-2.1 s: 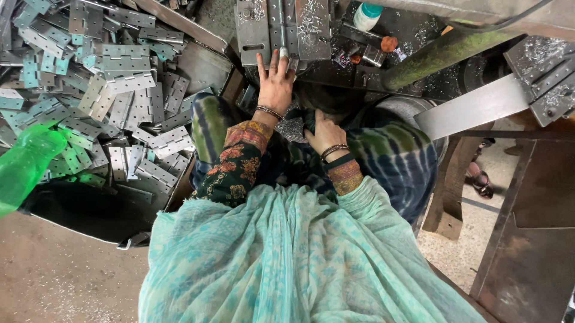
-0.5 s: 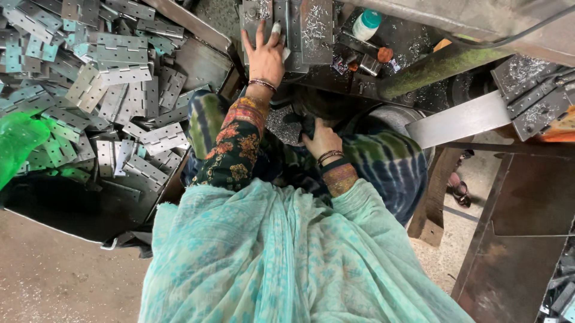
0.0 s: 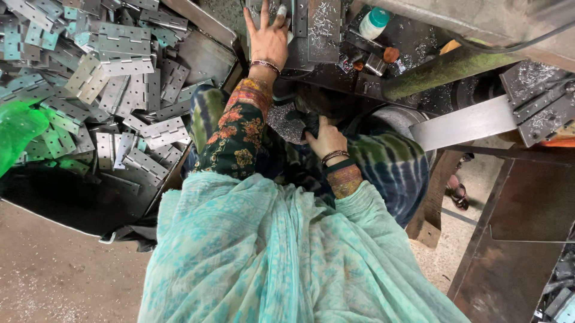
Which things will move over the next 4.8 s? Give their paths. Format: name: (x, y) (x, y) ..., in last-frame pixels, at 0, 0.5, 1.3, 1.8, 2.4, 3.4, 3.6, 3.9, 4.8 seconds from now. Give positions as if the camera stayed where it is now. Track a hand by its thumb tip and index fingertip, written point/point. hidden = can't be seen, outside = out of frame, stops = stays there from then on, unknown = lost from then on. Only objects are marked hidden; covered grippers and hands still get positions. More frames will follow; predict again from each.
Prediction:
bent metal lever with black grip: (309, 120) (308, 125) (309, 121) (312, 114) (302, 108) (302, 124) (302, 121) (302, 125) (301, 129)
steel butt hinge: (293, 14) (292, 8) (295, 18) (303, 64) (302, 55) (290, 36) (288, 34) (291, 27) (288, 18)
left hand: (281, 37)/(286, 21) (279, 31)/(284, 16) (287, 50)/(285, 34) (293, 80)/(295, 66) (276, 53)/(269, 36) (286, 59)/(284, 51) (285, 58)/(283, 49) (287, 57)/(283, 43) (277, 34)/(281, 21)
right hand: (307, 138)/(322, 120) (305, 139)/(320, 123) (305, 135)/(321, 124) (311, 125)/(324, 111) (314, 73)/(315, 62) (304, 141)/(316, 113) (302, 140)/(315, 113) (299, 139)/(313, 117) (296, 139)/(311, 116)

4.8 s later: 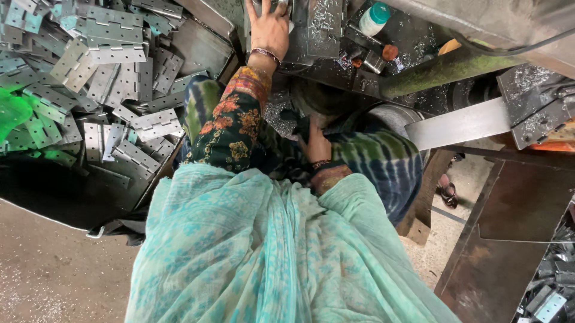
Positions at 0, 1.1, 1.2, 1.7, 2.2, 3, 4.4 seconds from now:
bent metal lever with black grip: (302, 124) (314, 98) (317, 98) (313, 101) stops
steel butt hinge: (293, 9) outside hidden hidden hidden hidden hidden
left hand: (281, 25)/(285, 12) (274, 0)/outside (253, 4)/outside (183, 119)/(187, 89) (174, 97)/(177, 81) (168, 66)/(146, 36) (300, 73)/(308, 53)
right hand: (297, 133)/(313, 110) (313, 131)/(326, 101) (314, 131)/(328, 101) (312, 132)/(324, 104) (313, 134)/(324, 105) (314, 133)/(323, 104) (307, 126)/(321, 96)

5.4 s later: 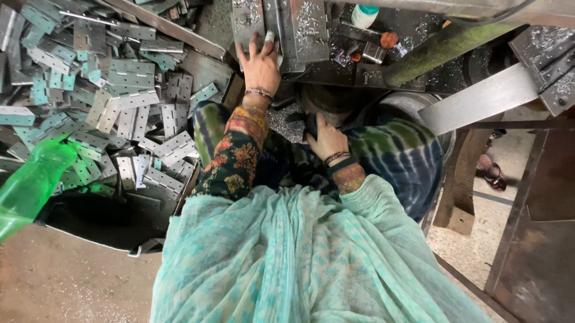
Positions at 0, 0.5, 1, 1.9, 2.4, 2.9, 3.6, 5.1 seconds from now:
bent metal lever with black grip: (309, 120) (310, 121) (308, 124) (306, 115) (302, 113) (300, 92) (312, 122) (313, 116)
steel butt hinge: (279, 45) (278, 18) (276, 14) (282, 45) (278, 83) (295, 42) (287, 45) (283, 25)
left hand: (274, 58)/(276, 45) (271, 47)/(274, 29) (266, 33)/(270, 17) (278, 78)/(274, 65) (275, 90)/(275, 79) (258, 44)/(254, 28) (280, 70)/(280, 59) (273, 57)/(278, 43)
right hand: (309, 138)/(321, 115) (310, 138)/(322, 116) (308, 138)/(319, 118) (306, 133)/(318, 110) (301, 125)/(315, 103) (311, 62)/(308, 43) (314, 140)/(321, 112) (314, 134)/(326, 110)

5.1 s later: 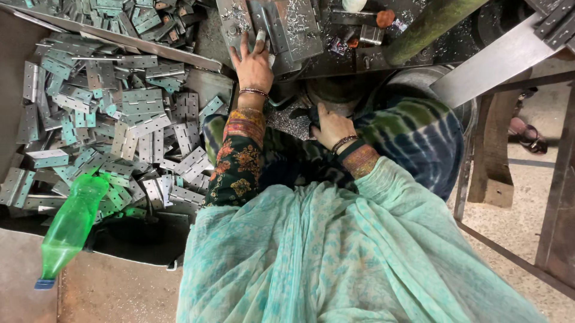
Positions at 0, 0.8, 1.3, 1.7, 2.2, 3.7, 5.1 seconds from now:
bent metal lever with black grip: (311, 114) (315, 124) (316, 125) (308, 122) (296, 116) (303, 111) (306, 125)
steel butt hinge: (268, 30) (267, 20) (265, 19) (254, 8) (257, 12) (257, 12) hidden
steel butt hinge: hidden hidden hidden hidden (186, 111) (218, 45) (261, 40)
left hand: (263, 63)/(266, 48) (261, 43)/(262, 28) (260, 37)/(260, 25) (251, 35)/(252, 19) (209, 111)/(204, 99) (209, 57)/(186, 43) (271, 65)/(268, 53)
right hand: (315, 131)/(323, 105) (316, 135)/(325, 109) (315, 136)/(323, 114) (312, 135)/(317, 106) (307, 136)/(311, 104) (310, 130)/(314, 101) (310, 136)/(315, 109)

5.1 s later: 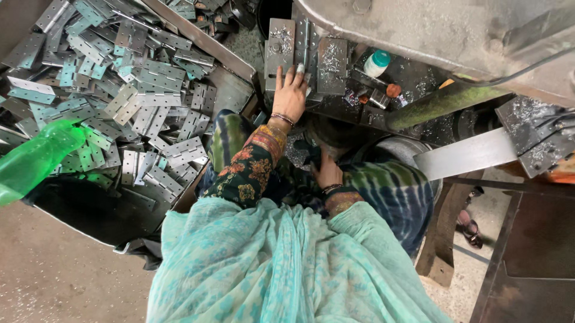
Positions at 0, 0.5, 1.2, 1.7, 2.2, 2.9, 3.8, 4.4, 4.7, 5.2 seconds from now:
bent metal lever with black grip: (314, 153) (309, 157) (310, 147) (311, 153) (317, 139) (323, 132) (319, 136) (316, 152) (317, 143) (315, 148)
steel butt hinge: (305, 68) (301, 65) (300, 54) (305, 45) (307, 79) (322, 92) (304, 69) (304, 58) (305, 60) (306, 64)
left hand: (305, 91)/(305, 80) (294, 84)/(295, 75) (289, 66)/(295, 52) (293, 60)/(297, 46) (295, 100)/(297, 89) (298, 91)/(302, 85) (303, 88)/(299, 76) (298, 83)/(299, 71) (293, 85)/(297, 71) (295, 80)/(300, 66)
right hand: (311, 165)/(325, 143) (306, 163)/(320, 144) (308, 163)/(321, 143) (308, 161)/(321, 141) (312, 154)/(326, 134) (333, 107)/(343, 90) (316, 154)/(327, 129) (312, 162)/(327, 142) (314, 160)/(327, 138) (313, 159)/(327, 136)

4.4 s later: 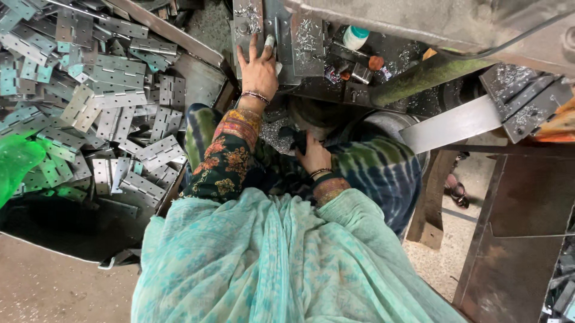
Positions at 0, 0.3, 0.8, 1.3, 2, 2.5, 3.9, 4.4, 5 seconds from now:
bent metal lever with black grip: (299, 139) (299, 130) (298, 136) (296, 137) (297, 135) (295, 128) (287, 136) stops
steel butt hinge: (277, 38) (278, 39) (279, 43) (280, 37) (277, 28) (277, 25) (264, 26) hidden hidden
left hand: (273, 66)/(273, 53) (268, 68)/(271, 53) (270, 63)/(273, 47) (269, 65)/(272, 49) (267, 49)/(268, 35) (269, 52)/(271, 34) (255, 54)/(255, 34) (168, 147)/(163, 129) (156, 142)/(152, 127)

